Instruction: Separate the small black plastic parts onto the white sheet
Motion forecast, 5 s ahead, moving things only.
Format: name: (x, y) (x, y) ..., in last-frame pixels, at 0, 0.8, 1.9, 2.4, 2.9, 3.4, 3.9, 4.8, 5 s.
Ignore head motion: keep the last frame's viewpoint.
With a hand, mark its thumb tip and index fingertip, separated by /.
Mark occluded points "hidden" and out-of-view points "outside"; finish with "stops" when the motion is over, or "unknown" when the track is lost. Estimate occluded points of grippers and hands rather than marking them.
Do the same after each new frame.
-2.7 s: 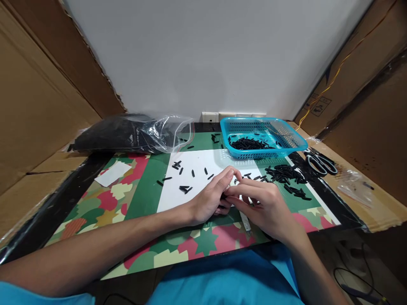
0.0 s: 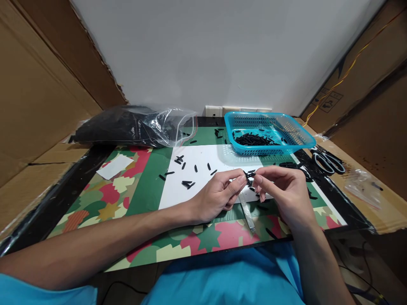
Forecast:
left hand: (250, 177)/(241, 193) (256, 184)/(244, 195) (251, 179)/(243, 193) (254, 182)/(245, 197) (254, 184)/(243, 198) (252, 180)/(238, 195) (253, 182)/(245, 198) (256, 188)/(242, 200) (251, 179)/(239, 195)
right hand: (252, 177)/(251, 180) (253, 182)/(253, 193) (249, 178)/(250, 191) (248, 179)/(251, 194) (254, 181)/(256, 195) (252, 180)/(254, 190) (248, 181)/(251, 190) (261, 178)/(261, 190) (262, 176)/(261, 183)

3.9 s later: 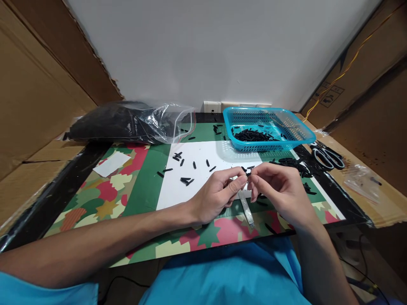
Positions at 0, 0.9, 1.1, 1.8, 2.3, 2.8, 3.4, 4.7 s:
left hand: (252, 178)/(244, 194) (255, 184)/(241, 196) (250, 175)/(238, 191) (247, 171)/(234, 192) (247, 171)/(233, 191) (246, 168)/(233, 189) (237, 160)/(245, 174) (247, 171)/(238, 183)
right hand: (247, 177)/(250, 186) (260, 174)/(260, 186) (261, 172)/(259, 179) (248, 174)/(244, 177) (248, 175)/(247, 182) (249, 178)/(249, 184) (234, 189)/(231, 192) (251, 172)/(251, 174)

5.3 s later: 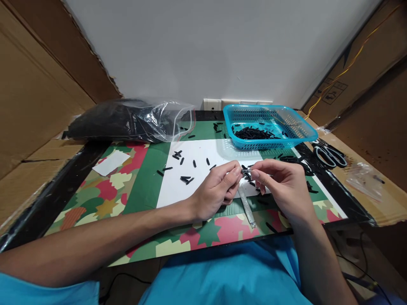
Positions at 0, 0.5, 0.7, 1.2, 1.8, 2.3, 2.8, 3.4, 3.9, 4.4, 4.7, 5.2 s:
small black plastic part: (246, 171) (245, 172) (245, 170) (242, 171) (243, 172) (243, 175) (244, 176) (243, 175) (244, 176) (244, 176) (244, 176) (245, 179)
left hand: (245, 167)/(233, 185) (244, 167)/(233, 186) (244, 167)/(231, 185) (245, 167)/(230, 185) (246, 170)/(232, 190) (248, 175)/(234, 193) (246, 172)/(237, 191) (245, 170)/(232, 191) (247, 174)/(234, 193) (246, 174)/(233, 193) (246, 176)/(235, 194) (247, 183)/(237, 200)
right hand: (249, 170)/(250, 174) (248, 170)/(249, 176) (248, 170)/(248, 177) (250, 174)/(247, 176) (248, 174)/(244, 177) (249, 175)/(246, 182) (247, 173)/(250, 180) (250, 175)/(247, 176) (247, 179)/(245, 179) (247, 179)/(246, 176) (248, 179)/(246, 176) (248, 181)/(247, 183)

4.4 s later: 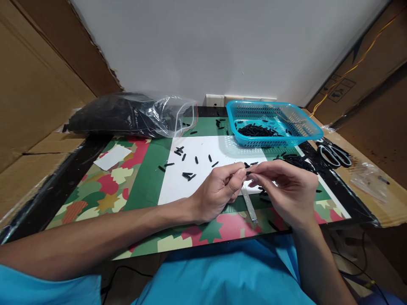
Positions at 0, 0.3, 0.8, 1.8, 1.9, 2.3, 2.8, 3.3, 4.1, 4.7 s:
left hand: (250, 171)/(236, 190) (250, 173)/(238, 191) (251, 180)/(239, 197) (251, 180)/(233, 195) (251, 179)/(233, 195) (253, 177)/(235, 195) (252, 181)/(234, 196) (249, 191)/(233, 203) (252, 173)/(241, 192) (250, 166)/(234, 183)
right hand: (250, 176)/(250, 173) (251, 176)/(249, 173) (251, 178)/(251, 180) (274, 168)/(272, 173) (276, 163)/(275, 169) (254, 182)/(256, 186) (252, 182)/(250, 184) (248, 188)/(252, 194) (251, 175)/(250, 184) (253, 171)/(250, 177)

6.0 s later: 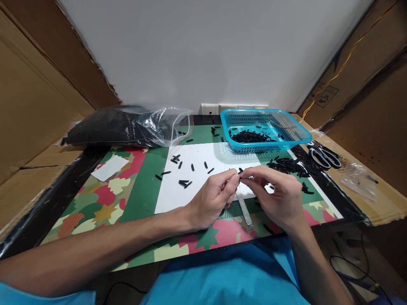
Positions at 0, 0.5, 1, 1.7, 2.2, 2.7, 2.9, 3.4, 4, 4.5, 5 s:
small black plastic part: (240, 175) (242, 178) (243, 179) (245, 179) (243, 180) (243, 179) (243, 179) (242, 180) (242, 182) (273, 131) hidden
left hand: (243, 175)/(231, 195) (244, 181)/(234, 201) (245, 182)/(235, 201) (241, 178)/(230, 199) (239, 177)/(233, 198) (238, 177)/(233, 198) (238, 176)/(231, 199) (238, 175)/(229, 202) (239, 174)/(228, 205) (237, 173)/(231, 198) (229, 161)/(238, 175)
right hand: (245, 178)/(242, 182) (251, 181)/(245, 188) (247, 183)/(247, 188) (248, 181)/(248, 178) (247, 181)/(246, 184) (249, 179)/(246, 181) (249, 179)/(246, 183) (248, 179)/(245, 186) (248, 179)/(247, 190) (274, 135)/(276, 132) (230, 189)/(224, 193)

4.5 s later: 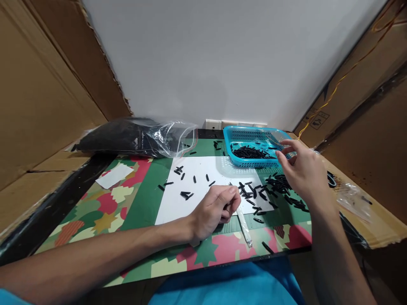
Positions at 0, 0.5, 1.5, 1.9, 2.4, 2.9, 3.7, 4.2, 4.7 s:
small black plastic part: hidden (228, 200) (244, 192) (246, 192) (246, 193) (245, 193) (241, 188) (245, 186) hidden
handful of small black plastic parts: (226, 207) (224, 205) hidden hidden hidden hidden hidden hidden (222, 198)
left hand: (241, 186)/(234, 211) (234, 175)/(241, 189) (240, 184)/(239, 196) (243, 187)/(238, 202) (244, 186)/(233, 205) (243, 186)/(230, 206) (240, 182)/(228, 203) (239, 180)/(228, 201) (231, 171)/(231, 187)
right hand: (275, 152)/(276, 149) (233, 202)/(227, 206) (249, 195)/(248, 199) (252, 194)/(251, 200) (252, 193)/(251, 199) (250, 196)/(248, 197) (245, 191)/(243, 196) (252, 185)/(251, 195) (249, 171)/(248, 173)

